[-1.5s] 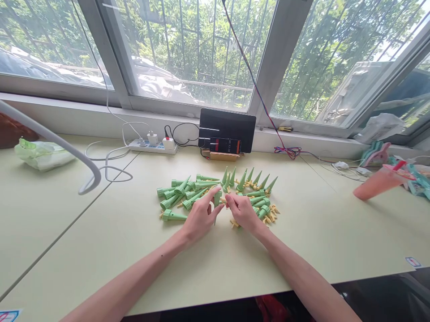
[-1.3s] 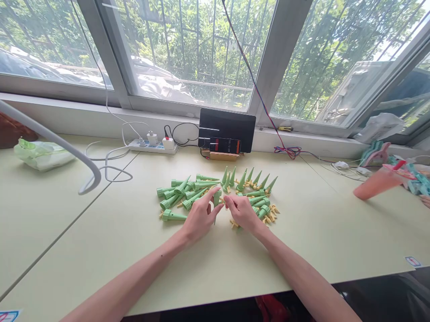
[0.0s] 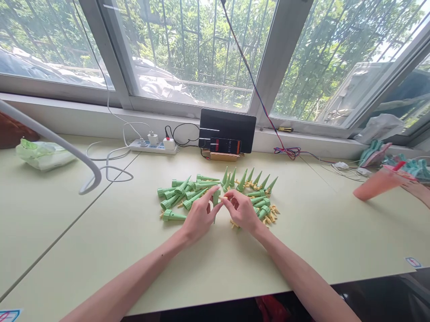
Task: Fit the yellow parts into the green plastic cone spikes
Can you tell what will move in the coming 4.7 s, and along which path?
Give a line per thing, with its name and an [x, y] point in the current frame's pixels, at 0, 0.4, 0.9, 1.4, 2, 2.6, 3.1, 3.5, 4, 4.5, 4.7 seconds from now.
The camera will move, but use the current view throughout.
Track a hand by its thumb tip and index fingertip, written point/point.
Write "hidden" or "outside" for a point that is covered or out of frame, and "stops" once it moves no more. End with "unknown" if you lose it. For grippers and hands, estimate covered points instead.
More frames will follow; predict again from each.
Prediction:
right hand: [224, 199]/[224, 201] [226, 197]/[229, 207] [224, 199]/[224, 201] [226, 197]/[229, 209] [224, 200]/[223, 198] [227, 198]/[226, 200] [225, 200]/[224, 196] [227, 199]/[225, 196] [228, 198]/[226, 198] stops

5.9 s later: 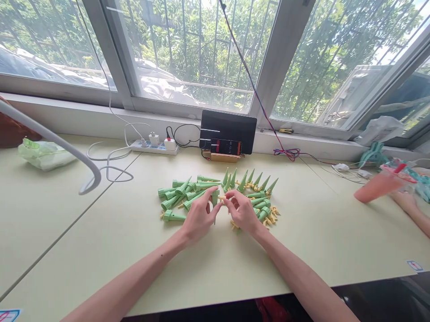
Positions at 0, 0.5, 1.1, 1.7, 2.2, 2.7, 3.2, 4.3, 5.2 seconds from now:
left hand: [220, 203]/[219, 189] [221, 204]/[220, 190] [221, 205]/[221, 190] [221, 205]/[221, 192] [221, 206]/[222, 193] [221, 206]/[222, 194] [222, 206]/[222, 192] [220, 201]/[221, 195] [221, 206]/[214, 215]
right hand: [225, 200]/[225, 200] [227, 201]/[226, 204] [227, 200]/[228, 206] [225, 199]/[229, 206] [225, 200]/[229, 206] [225, 200]/[229, 207] [225, 200]/[229, 208] [227, 195]/[231, 207] [223, 203]/[223, 203]

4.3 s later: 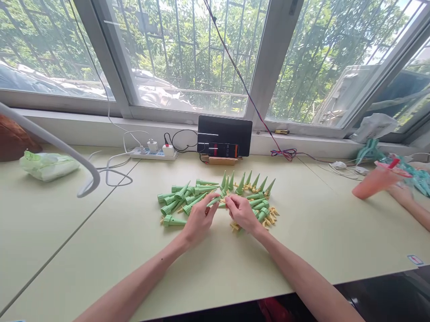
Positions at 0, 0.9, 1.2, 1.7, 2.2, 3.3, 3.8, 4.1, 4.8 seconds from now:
green plastic cone spike: [214, 202] [218, 207] [222, 207] [225, 208] [229, 201] [230, 197] [230, 199] [230, 201] [228, 197]
left hand: [219, 204]/[220, 198] [221, 209]/[213, 218] [220, 214]/[218, 220] [224, 216]/[221, 213] [223, 214]/[221, 218] stops
right hand: [226, 197]/[230, 210] [222, 206]/[222, 206] [219, 210]/[220, 208] [226, 201]/[226, 205] [234, 193]/[233, 198] [238, 191]/[236, 197] [237, 191]/[237, 200] [235, 193]/[235, 200] [233, 194]/[232, 196]

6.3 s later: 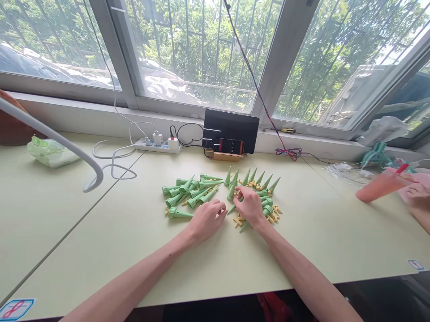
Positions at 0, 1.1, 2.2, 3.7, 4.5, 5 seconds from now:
green plastic cone spike: [232, 210] [237, 202] [232, 203] [216, 196] [220, 194] [220, 196]
left hand: [225, 210]/[225, 216] [227, 211]/[227, 218] [226, 212]/[224, 221] [221, 196]/[220, 204] [221, 198]/[221, 203] [222, 200]/[221, 204]
right hand: [238, 197]/[234, 192] [251, 195]/[246, 191] [238, 207]/[233, 201] [244, 193]/[241, 195] [242, 210]/[240, 204] [238, 214]/[236, 210]

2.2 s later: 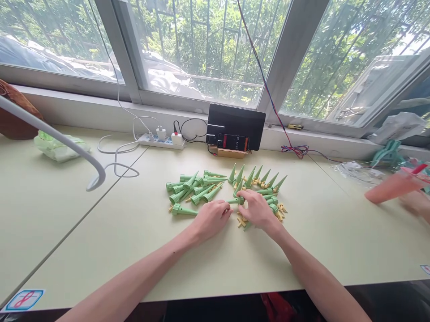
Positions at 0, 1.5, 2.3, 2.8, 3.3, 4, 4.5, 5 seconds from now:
green plastic cone spike: [236, 201] [221, 193] [223, 192] [223, 193] [222, 192] [223, 194] stops
small yellow plastic part: hidden hidden hidden [239, 208] [239, 208] [230, 203] stops
left hand: [229, 209]/[227, 218] [225, 193]/[223, 201] [224, 196]/[224, 200] [225, 197]/[224, 201] [225, 195]/[225, 199] [227, 196]/[222, 203] [227, 196]/[221, 203] [230, 196]/[219, 205]
right hand: [242, 205]/[236, 198] [248, 191]/[245, 192] [246, 208]/[243, 201] [241, 212]/[239, 208] [244, 208]/[238, 205] [233, 206]/[229, 206] [233, 205]/[229, 204] [234, 203]/[230, 202]

